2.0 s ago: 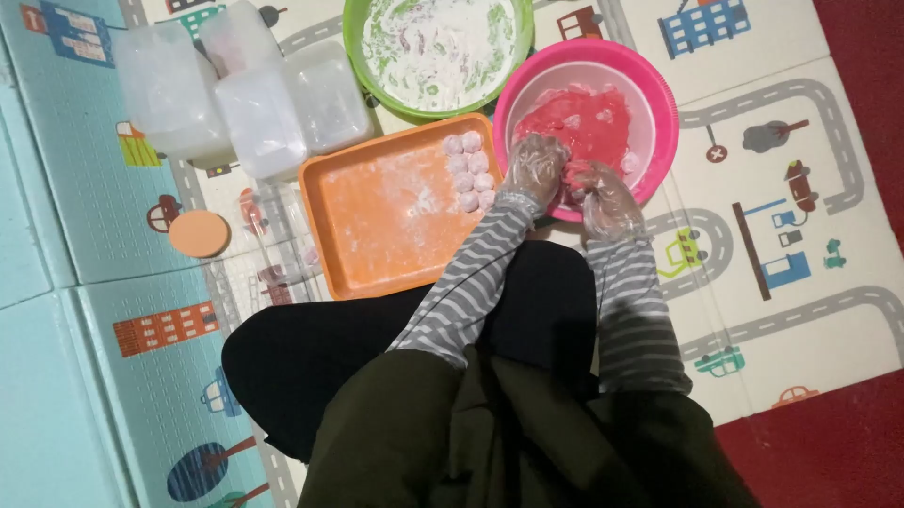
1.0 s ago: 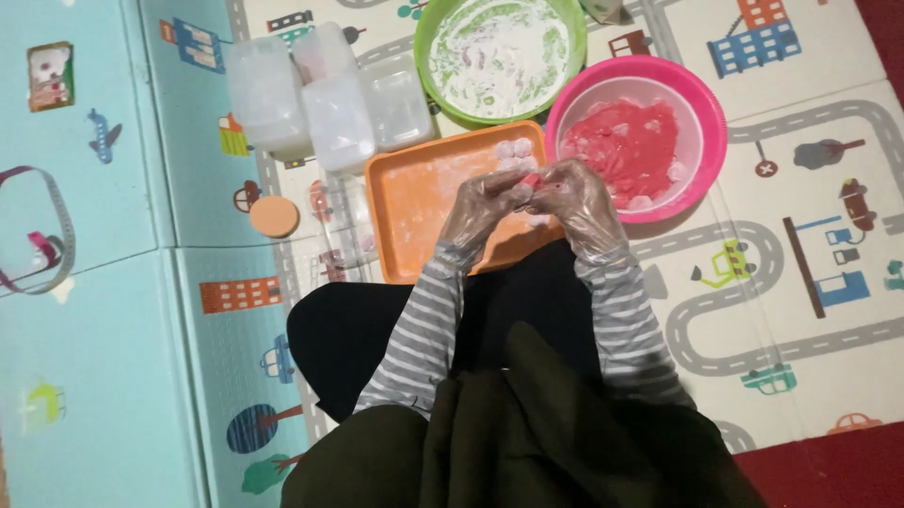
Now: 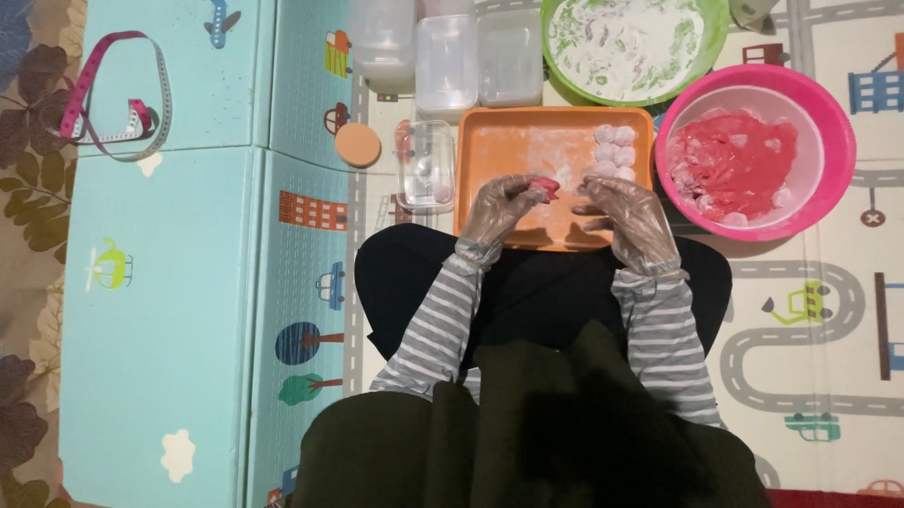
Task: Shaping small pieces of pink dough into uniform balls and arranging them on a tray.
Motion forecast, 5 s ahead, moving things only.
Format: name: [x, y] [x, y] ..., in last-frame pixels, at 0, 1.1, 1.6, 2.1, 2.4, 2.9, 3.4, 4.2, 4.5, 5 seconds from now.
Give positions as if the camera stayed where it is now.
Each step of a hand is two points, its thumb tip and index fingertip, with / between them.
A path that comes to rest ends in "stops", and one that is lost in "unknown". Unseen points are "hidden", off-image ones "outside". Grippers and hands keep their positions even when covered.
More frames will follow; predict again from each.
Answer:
small piece of pink dough: [544, 186] [571, 190] [571, 183] [556, 187] [570, 191] [567, 198] [565, 194] [556, 189] [566, 189] [570, 194]
left hand: [553, 190]/[550, 176] [548, 196]/[542, 183] [562, 180]/[562, 183] [571, 192]/[559, 181] [576, 193]/[572, 183] [553, 199]/[545, 189] [539, 196]/[531, 186] [573, 194]/[560, 181] [572, 190]/[563, 179] [561, 190]/[550, 184]
right hand: [591, 197]/[587, 180] [593, 185]/[597, 174] [571, 190]/[580, 166] [575, 196]/[578, 177] [556, 196]/[567, 181] [579, 195]/[584, 184] [588, 187]/[599, 175] [577, 206]/[575, 172] [561, 202]/[572, 170] [574, 192]/[584, 176]

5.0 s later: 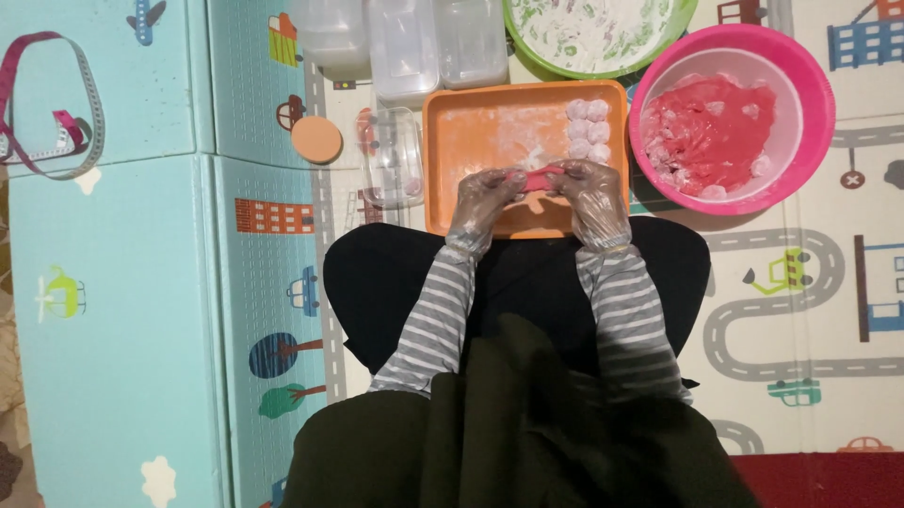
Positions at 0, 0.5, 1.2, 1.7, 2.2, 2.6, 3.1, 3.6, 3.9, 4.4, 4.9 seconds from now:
right hand: [542, 177]/[551, 159] [565, 174]/[572, 155] [548, 173]/[543, 152] [543, 175]/[555, 149] [543, 181]/[552, 160] [564, 171]/[573, 154] [555, 173]/[554, 153] [547, 171]/[556, 148] [526, 189]/[529, 170] [554, 182]/[553, 157] [559, 171]/[565, 151]

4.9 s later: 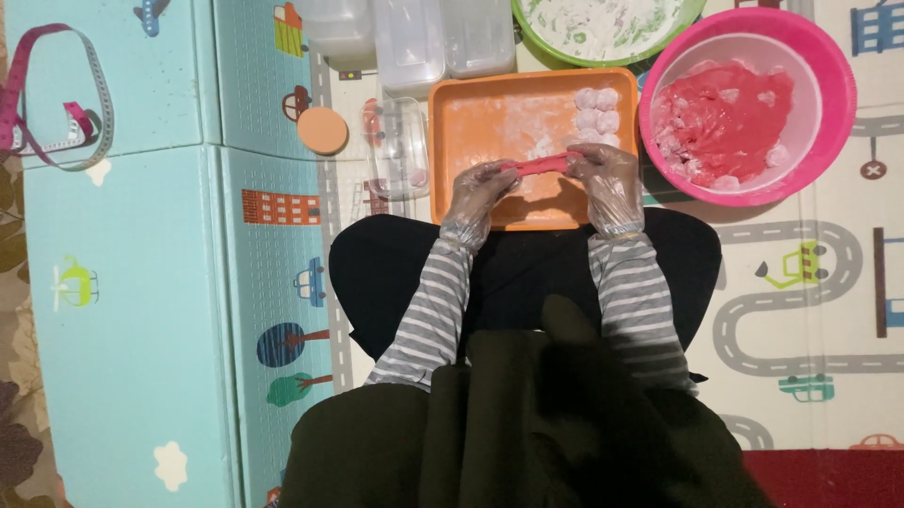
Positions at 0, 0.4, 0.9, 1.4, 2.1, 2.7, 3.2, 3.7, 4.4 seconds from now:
small piece of pink dough: [541, 165] [534, 165] [534, 172] [542, 173] [537, 168] [521, 168] [540, 171] [538, 170] [525, 169]
left hand: [518, 171]/[507, 163] [530, 159]/[533, 167] [530, 165]/[530, 162] [532, 173]/[528, 163] [523, 171]/[514, 165] [532, 171]/[521, 165] [533, 173]/[525, 164] [515, 176]/[508, 164] [533, 160]/[526, 160]
right hand: [566, 160]/[573, 140] [551, 173]/[547, 141] [536, 179]/[547, 145] [546, 169]/[554, 154] [552, 166]/[558, 147] [539, 173]/[548, 145] [544, 174]/[553, 153] [559, 169]/[564, 147] [545, 177]/[537, 150]

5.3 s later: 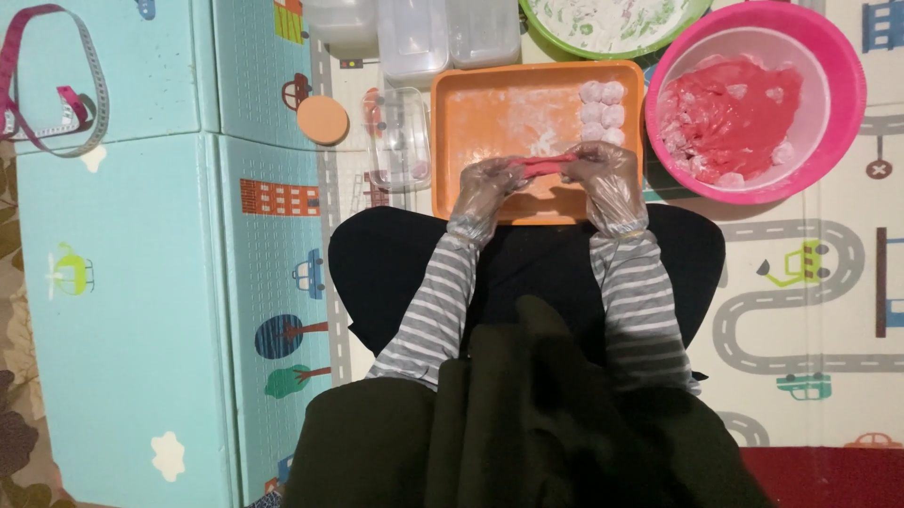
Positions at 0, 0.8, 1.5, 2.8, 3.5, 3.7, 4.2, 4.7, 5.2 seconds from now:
small piece of pink dough: [542, 167] [522, 159] [538, 169] [528, 155] [523, 161] [530, 169] [535, 183] [538, 188] [546, 189]
left hand: [523, 168]/[518, 155] [552, 163]/[531, 152] [541, 174]/[533, 159] [516, 154]/[526, 160] [526, 157]/[519, 149] [529, 159]/[529, 155] [546, 187]/[538, 174] [524, 184]/[520, 176] [521, 187]/[515, 179]
right hand: [559, 169]/[566, 152] [540, 178]/[529, 145] [537, 175]/[544, 157] [550, 167]/[541, 143] [538, 172]/[540, 145] [539, 169]/[552, 144] [522, 190]/[537, 170] [550, 190]/[563, 171] [575, 194]/[585, 173]

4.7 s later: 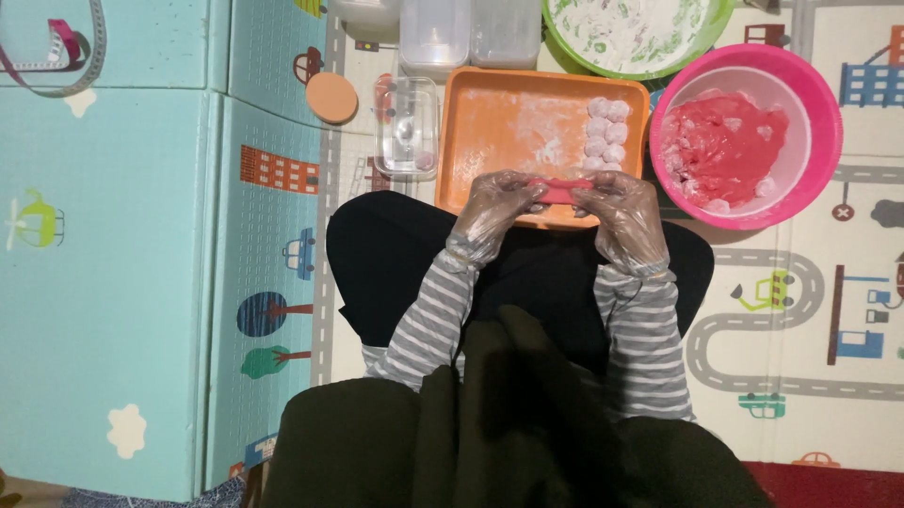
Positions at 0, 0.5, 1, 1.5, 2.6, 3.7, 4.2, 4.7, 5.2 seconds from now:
left hand: [548, 185]/[542, 178] [545, 188]/[538, 179] [536, 185]/[529, 178] [541, 179]/[532, 170] [568, 205]/[558, 185] [545, 183]/[542, 177] [585, 198]/[570, 175] [565, 195]/[565, 184] [560, 192]/[555, 185]
right hand: [570, 194]/[584, 178] [592, 201]/[602, 182] [594, 196]/[605, 181] [585, 187]/[590, 173] [556, 204]/[572, 178] [620, 179]/[633, 173] [574, 220]/[567, 178] [551, 202]/[574, 170] [567, 198]/[582, 185]

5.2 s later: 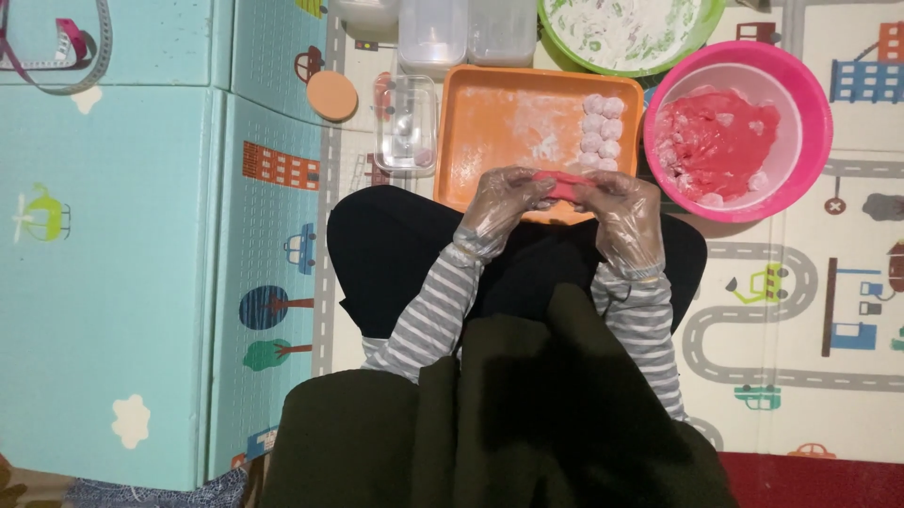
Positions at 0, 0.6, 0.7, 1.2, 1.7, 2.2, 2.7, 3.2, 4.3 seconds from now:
small piece of pink dough: [562, 186] [570, 181] [569, 180] [556, 165] [553, 178] [562, 179] [565, 177] [563, 171] [548, 175]
left hand: [556, 181]/[552, 176] [542, 175]/[538, 173] [540, 175]/[535, 174] [564, 176]/[552, 159] [556, 174]/[554, 164] [547, 171]/[541, 165] [536, 169]/[534, 166] [530, 168]/[528, 165] [550, 172]/[547, 163]
right hand: [563, 188]/[578, 174] [596, 182]/[614, 165] [598, 182]/[614, 164] [567, 184]/[563, 155] [557, 185]/[582, 148] [575, 177]/[588, 160] [597, 175]/[610, 164] [597, 165]/[607, 152] [545, 187]/[568, 147]

